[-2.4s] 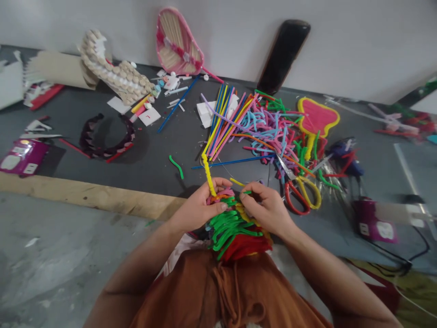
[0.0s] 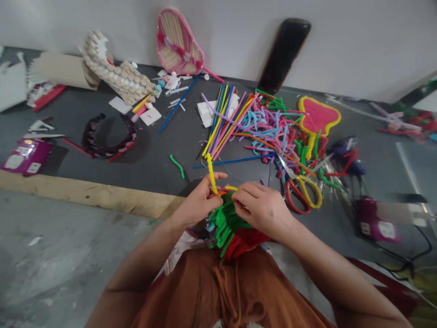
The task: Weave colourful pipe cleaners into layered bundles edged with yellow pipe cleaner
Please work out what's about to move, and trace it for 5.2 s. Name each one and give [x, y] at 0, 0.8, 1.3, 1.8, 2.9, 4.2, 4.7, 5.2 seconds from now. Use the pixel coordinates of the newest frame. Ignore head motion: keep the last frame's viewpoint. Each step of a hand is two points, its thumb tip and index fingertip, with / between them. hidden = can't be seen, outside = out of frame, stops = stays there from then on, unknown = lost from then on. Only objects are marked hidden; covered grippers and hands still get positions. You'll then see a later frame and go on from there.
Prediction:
left hand: [224, 202]/[226, 178] [232, 204]/[229, 184] [232, 203]/[228, 185] [228, 201]/[224, 182] [226, 198]/[225, 185] [219, 209]/[227, 183] [222, 204]/[228, 183] [226, 205]/[227, 188]
right hand: [238, 199]/[234, 203] [237, 199]/[236, 208] [239, 203]/[236, 208] [235, 198]/[231, 203] [236, 199]/[234, 204] [230, 202]/[232, 206] [233, 205]/[228, 209] [237, 209]/[233, 211]

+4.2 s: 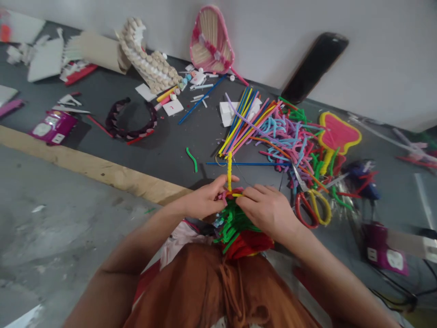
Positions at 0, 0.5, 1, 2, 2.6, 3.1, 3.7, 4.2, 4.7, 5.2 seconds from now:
left hand: [229, 207]/[239, 182] [233, 202]/[240, 183] [236, 204]/[239, 188] [240, 207]/[237, 183] [237, 202]/[238, 185] [238, 199]/[239, 182] [239, 196]/[238, 181] [240, 205]/[238, 181] [238, 208]/[236, 184] [240, 201]/[236, 183]
right hand: [240, 202]/[241, 206] [243, 205]/[237, 209] [247, 209]/[242, 211] [249, 203]/[244, 200] [246, 194]/[247, 201] [249, 190]/[244, 189] [250, 207]/[249, 211] [255, 198]/[246, 200] [272, 185]/[262, 185] [275, 199]/[283, 182]

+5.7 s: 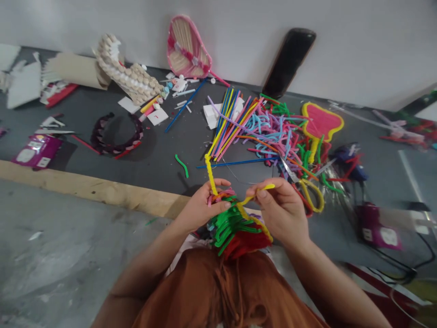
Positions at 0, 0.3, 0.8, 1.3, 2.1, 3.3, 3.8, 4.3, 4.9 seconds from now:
right hand: [259, 194]/[259, 191] [245, 188]/[245, 189] [244, 216]/[246, 211] [235, 201]/[244, 199] [245, 188]/[249, 197] [241, 203]/[241, 213] [240, 187]/[238, 192] [253, 189]/[246, 189] [243, 220]/[233, 219]

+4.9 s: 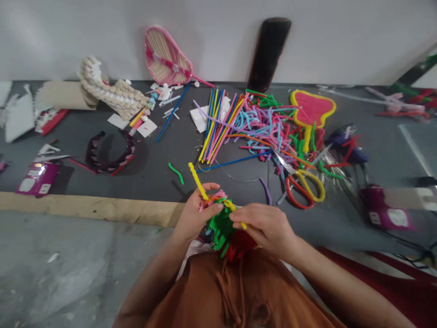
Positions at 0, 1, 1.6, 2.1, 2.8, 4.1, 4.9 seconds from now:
multicoloured woven pipe cleaner bundle with yellow edging: [229, 232] [233, 231] [236, 231] [231, 233] [235, 234] [240, 239] [241, 229]
left hand: [225, 205]/[216, 187] [224, 205]/[217, 188] [226, 208]/[220, 189] [229, 205]/[221, 187] [229, 207]/[221, 189] [230, 217]/[221, 183] [230, 222]/[225, 188]
right hand: [238, 222]/[229, 222] [237, 217]/[244, 183] [232, 200]/[233, 208] [237, 213]/[230, 214] [231, 209]/[235, 210] [233, 222]/[228, 222] [240, 200]/[236, 203]

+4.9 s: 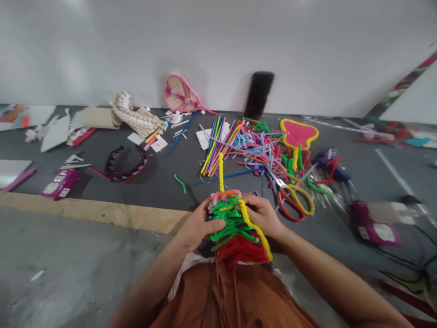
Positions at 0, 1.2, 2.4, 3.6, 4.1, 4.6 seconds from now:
multicoloured woven pipe cleaner bundle with yellow edging: [236, 231] [204, 212] [187, 202] hidden hidden hidden
pink and green woven fan with cream frame: hidden hidden [408, 99] hidden hidden [341, 104]
left hand: [227, 223]/[224, 196] [200, 201]/[211, 192] [206, 225]/[215, 205] unknown
right hand: [236, 205]/[233, 209] [228, 212]/[225, 214] [218, 213]/[215, 214] unknown

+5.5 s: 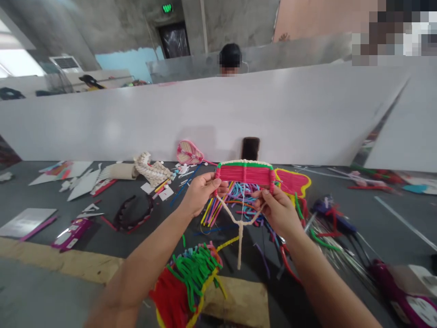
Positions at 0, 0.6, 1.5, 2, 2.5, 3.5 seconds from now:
pink and green woven fan with cream frame: [244, 177] [243, 184] [238, 199] [237, 199] [235, 200] [236, 196]
left hand: [226, 178]/[222, 178] [221, 187]/[223, 188] [224, 192]/[221, 196] [221, 193]/[218, 195] [222, 194]/[219, 196] [220, 199]/[218, 198]
right hand: [262, 190]/[258, 193] [261, 193]/[257, 198] [258, 192]/[259, 194] [256, 195]/[254, 196] [254, 197]/[252, 196] [258, 195]/[260, 194]

